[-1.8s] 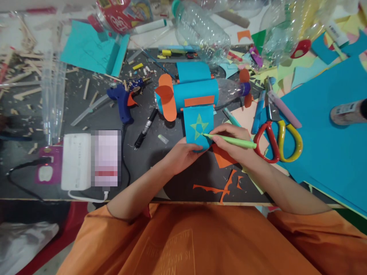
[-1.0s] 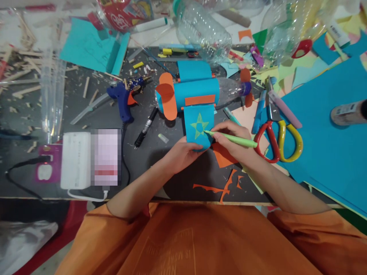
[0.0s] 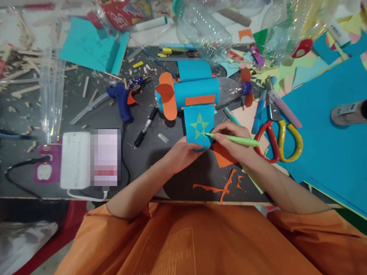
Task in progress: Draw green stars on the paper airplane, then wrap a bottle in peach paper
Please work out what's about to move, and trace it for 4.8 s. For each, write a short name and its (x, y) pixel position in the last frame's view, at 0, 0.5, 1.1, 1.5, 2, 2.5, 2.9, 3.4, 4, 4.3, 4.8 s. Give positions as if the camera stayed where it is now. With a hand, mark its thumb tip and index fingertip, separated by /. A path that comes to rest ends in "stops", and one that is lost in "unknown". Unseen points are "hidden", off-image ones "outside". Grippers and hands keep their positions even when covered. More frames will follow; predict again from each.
light green marker: (233, 139) (236, 140) (234, 140) (234, 139) (237, 139) (232, 138) (232, 140) (234, 140) (236, 133) (229, 131) (226, 132)
left hand: (206, 146)/(207, 125) (206, 146)/(206, 130) (206, 146)/(207, 129) (206, 146)/(206, 130) (205, 145)/(206, 129) (206, 146)/(208, 126) (206, 146)/(209, 130) (206, 146)/(208, 128) (197, 133)/(203, 130) stops
right hand: (214, 134)/(213, 137) (214, 135)/(214, 139) (213, 135)/(212, 139) (213, 135)/(213, 139) (216, 134)/(215, 138) (212, 134)/(210, 135) (211, 136)/(210, 138) (214, 136)/(214, 141) (216, 130)/(216, 130) (216, 126)/(210, 128) (209, 130)/(209, 130)

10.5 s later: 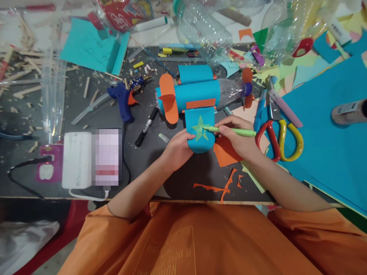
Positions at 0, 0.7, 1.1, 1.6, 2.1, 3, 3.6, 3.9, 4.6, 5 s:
blue and orange bottle airplane: (200, 97) (199, 97) (200, 96) (200, 97) (199, 97) (200, 97) (200, 97) (200, 97) (197, 72) (190, 89)
light green marker: (231, 131) (231, 133) (232, 132) (231, 132) (229, 134) (231, 130) (241, 126) (266, 107) (244, 107) (213, 135)
left hand: (196, 135)/(200, 132) (195, 135)/(197, 133) (195, 135)/(199, 132) (196, 135)/(200, 131) (196, 134)/(198, 133) (196, 135)/(198, 133) (196, 134)/(199, 131) (194, 130)/(201, 122) (193, 124)/(196, 112) (197, 128)/(178, 106)
right hand: (216, 127)/(216, 130) (218, 129)/(217, 134) (219, 128)/(217, 133) (217, 129)/(216, 133) (214, 131)/(214, 135) (218, 126)/(218, 130) (233, 118)/(221, 119) (242, 104)/(238, 99) (213, 114)/(230, 102) (196, 138)/(202, 138)

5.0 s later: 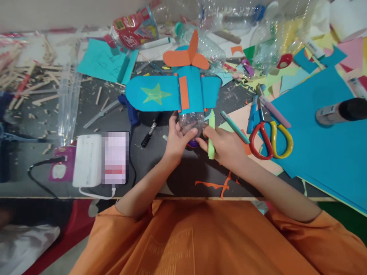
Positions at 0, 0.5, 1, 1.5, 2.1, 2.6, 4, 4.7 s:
blue and orange bottle airplane: (191, 95) (191, 101) (201, 107) (201, 109) (201, 105) (201, 106) stops
light green marker: (212, 135) (251, 129) (253, 127) (250, 130) (269, 135) (227, 134) (217, 138) (227, 136)
left hand: (198, 128)/(180, 110) (173, 132)/(171, 114) (170, 115)/(178, 98) (187, 141)/(186, 132) (194, 121)/(200, 125) (200, 123)/(211, 125) (193, 122)/(207, 118) (193, 123)/(208, 119)
right hand: (197, 138)/(202, 138) (233, 131)/(236, 129) (231, 132)/(240, 123) (229, 134)/(238, 126) (251, 130)/(245, 130) (209, 130)/(208, 129) (202, 136)/(201, 137) (211, 132)/(211, 135)

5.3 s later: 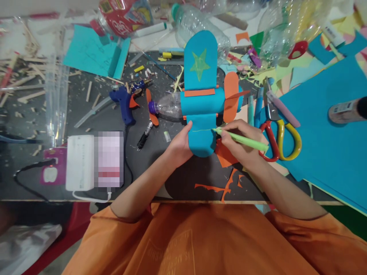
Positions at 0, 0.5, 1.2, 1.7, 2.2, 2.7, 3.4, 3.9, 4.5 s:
light green marker: (241, 139) (241, 140) (246, 142) (240, 141) (231, 148) (221, 158) (227, 137) (225, 137) (223, 147)
right hand: (220, 132)/(220, 136) (222, 134)/(221, 134) (227, 135)/(226, 134) (222, 135)/(221, 137) (214, 142)/(213, 145) (207, 149)/(206, 154) (215, 135)/(208, 130) (213, 135)/(206, 130) (208, 145)/(204, 146)

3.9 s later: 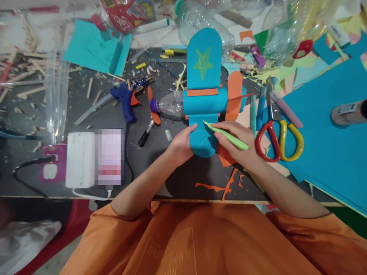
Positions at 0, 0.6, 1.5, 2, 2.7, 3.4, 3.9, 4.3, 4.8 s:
light green marker: (227, 136) (225, 147) (223, 154) (233, 135) (230, 139) (235, 145) (236, 148) (241, 144) (218, 142)
right hand: (215, 134)/(208, 129) (210, 145)/(205, 145) (207, 150)/(205, 154) (220, 135)/(217, 131) (216, 135)/(212, 136) (219, 138)/(222, 147) (220, 140)/(224, 150) (224, 137)/(221, 139) (206, 142)/(203, 139)

